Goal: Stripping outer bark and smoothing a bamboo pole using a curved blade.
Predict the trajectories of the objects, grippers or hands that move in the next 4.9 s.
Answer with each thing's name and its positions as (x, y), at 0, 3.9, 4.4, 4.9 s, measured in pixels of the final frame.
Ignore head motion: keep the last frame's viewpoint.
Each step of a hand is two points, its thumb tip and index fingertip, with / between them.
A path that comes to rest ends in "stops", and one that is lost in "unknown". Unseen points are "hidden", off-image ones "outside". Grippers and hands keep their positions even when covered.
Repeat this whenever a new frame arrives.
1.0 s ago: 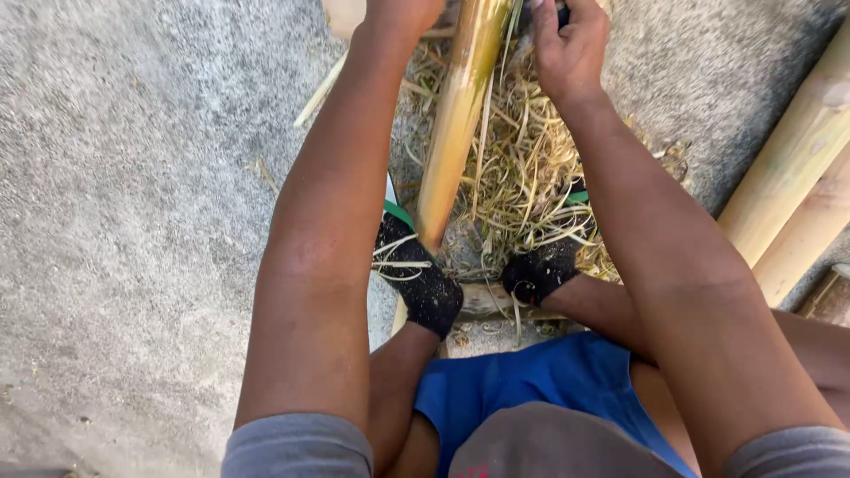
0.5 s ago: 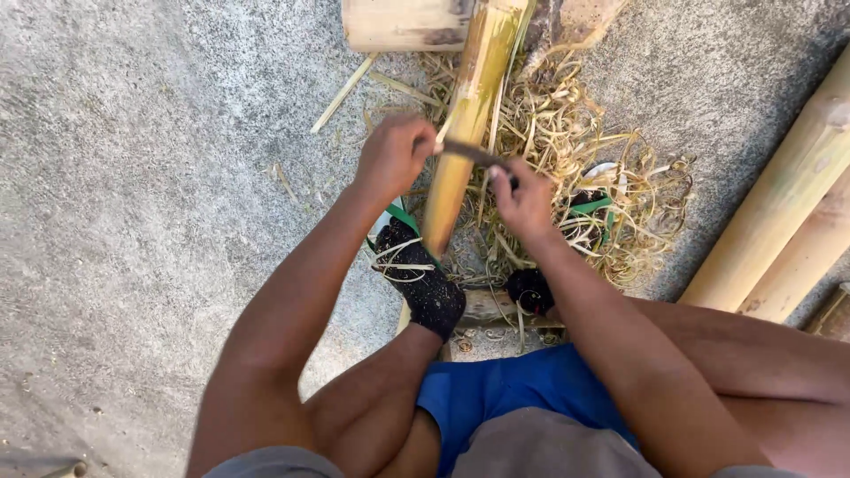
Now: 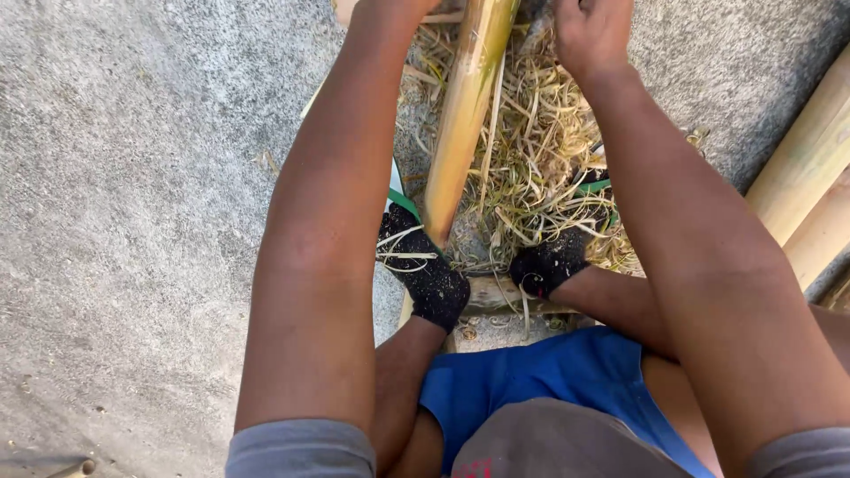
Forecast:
curved blade with dark handle: hidden (506, 22) (487, 52) outside
right hand: outside/(563, 15) (524, 48)/(521, 58) (505, 71)/(506, 86) (526, 1)/(519, 16)

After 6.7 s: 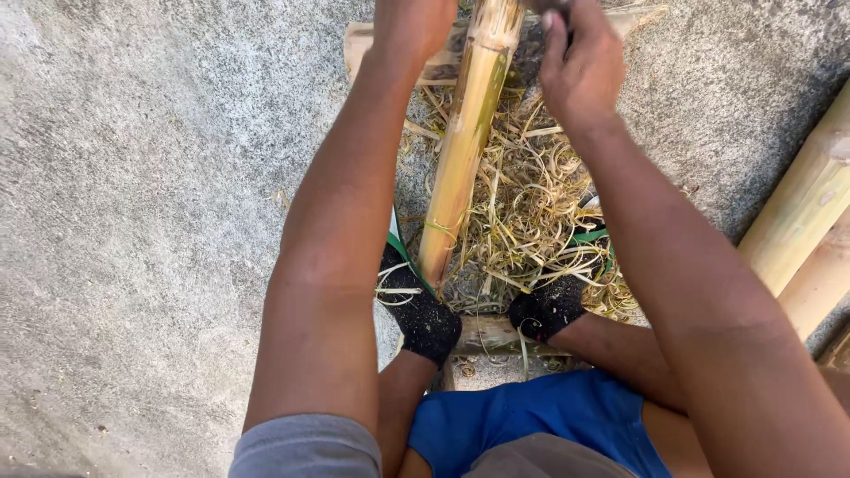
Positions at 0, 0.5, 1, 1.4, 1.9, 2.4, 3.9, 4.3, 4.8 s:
curved blade with dark handle: (547, 7) (515, 57) outside (529, 32) (529, 17) (468, 230) (623, 178) (651, 166) (633, 168)
partly stripped bamboo pole: (466, 133) (466, 133) (466, 133) (466, 133) (466, 133) (466, 133) (466, 133) (463, 127) (469, 167)
right hand: (558, 17)/(551, 7) (537, 74)/(536, 89) outside (542, 61)/(552, 78) (550, 47)/(548, 54) (484, 237)/(488, 237) (653, 157)/(626, 169) (673, 166)/(645, 173) (637, 187)/(613, 198)

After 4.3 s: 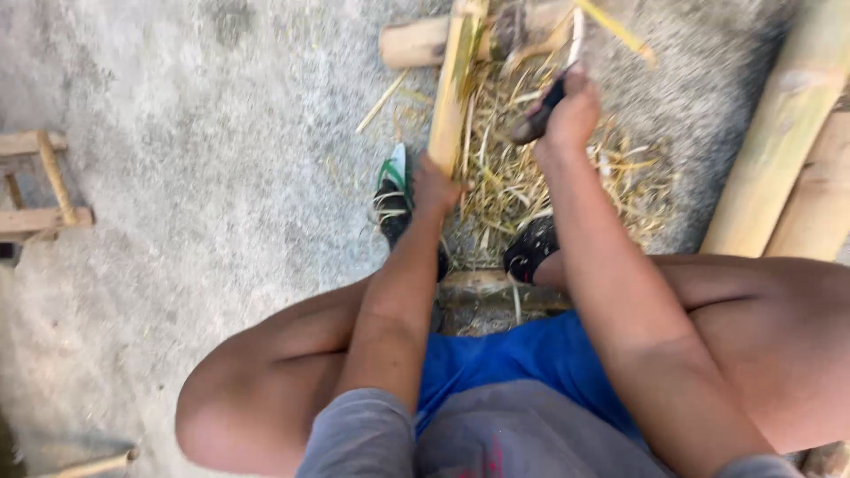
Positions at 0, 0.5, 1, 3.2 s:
curved blade with dark handle: (568, 69) (554, 70) (559, 49) hidden
partly stripped bamboo pole: (453, 93) (460, 124) (467, 126) (478, 189)
left hand: (462, 178)/(422, 152) (467, 208)/(429, 190) (447, 182)/(438, 185) (475, 229)/(463, 226)
right hand: (584, 66)/(567, 77) (560, 86)/(546, 101) (568, 47)/(549, 61) unknown

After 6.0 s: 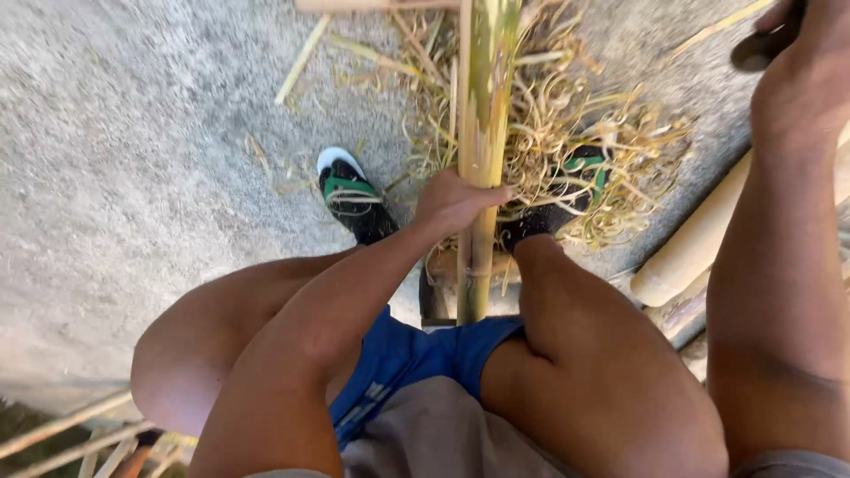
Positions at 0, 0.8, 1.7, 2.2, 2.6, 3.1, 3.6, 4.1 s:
curved blade with dark handle: (770, 42) outside outside outside outside outside outside outside
partly stripped bamboo pole: (483, 133) (497, 130) (500, 150) (498, 150) (470, 134) stops
left hand: (512, 191)/(490, 188) (517, 219)/(497, 209) (538, 118)/(478, 111) (532, 100)/(484, 109) outside outside outside outside
right hand: outside/(785, 36) outside/(700, 17) outside/(646, 15) outside outside outside outside outside

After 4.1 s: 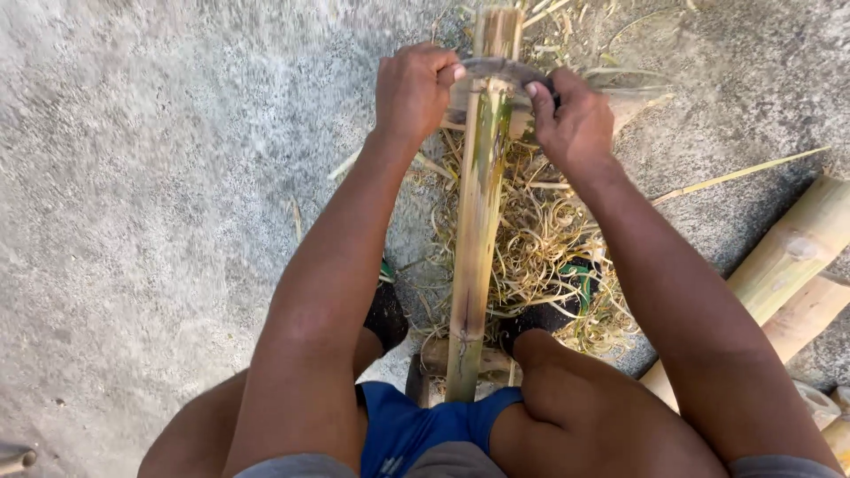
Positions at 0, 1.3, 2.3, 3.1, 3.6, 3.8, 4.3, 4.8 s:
curved blade with dark handle: (507, 72) (491, 75) (477, 55) (465, 98) (477, 166) (483, 262) (468, 31) (478, 170)
left hand: (461, 65)/(458, 77) (449, 74)/(437, 84) (428, 52)/(416, 53) (413, 107)/(410, 117) (435, 169)/(424, 178) (440, 253)/(435, 257) (426, 36)/(409, 39) (430, 169)/(424, 183)
right hand: (536, 89)/(539, 106) (521, 84)/(529, 99) (502, 63)/(511, 78) (500, 106)/(506, 119) (507, 175)/(511, 187) (508, 266)/(517, 273) (495, 43)/(515, 62) (499, 184)/(509, 199)

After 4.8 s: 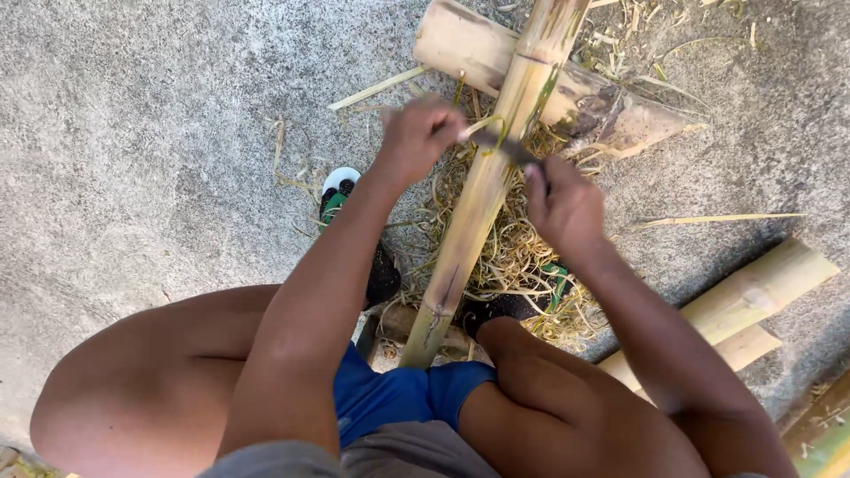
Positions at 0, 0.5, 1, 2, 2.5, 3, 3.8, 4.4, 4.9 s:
curved blade with dark handle: (511, 150) (524, 55) (520, 84) (518, 85) (476, 248) (557, 21) outside (537, 40) outside
left hand: (462, 134)/(451, 147) (474, 49)/(463, 58) (472, 74)/(460, 81) (475, 81)/(464, 85) (433, 228)/(427, 230) (502, 15)/(487, 20) unknown
right hand: (531, 169)/(534, 188) (558, 78)/(558, 89) (547, 101)/(547, 124) (546, 99)/(556, 119) (501, 257)/(510, 268) (586, 32)/(588, 52) (592, 5)/(591, 29) (565, 54)/(569, 76) outside/(589, 12)

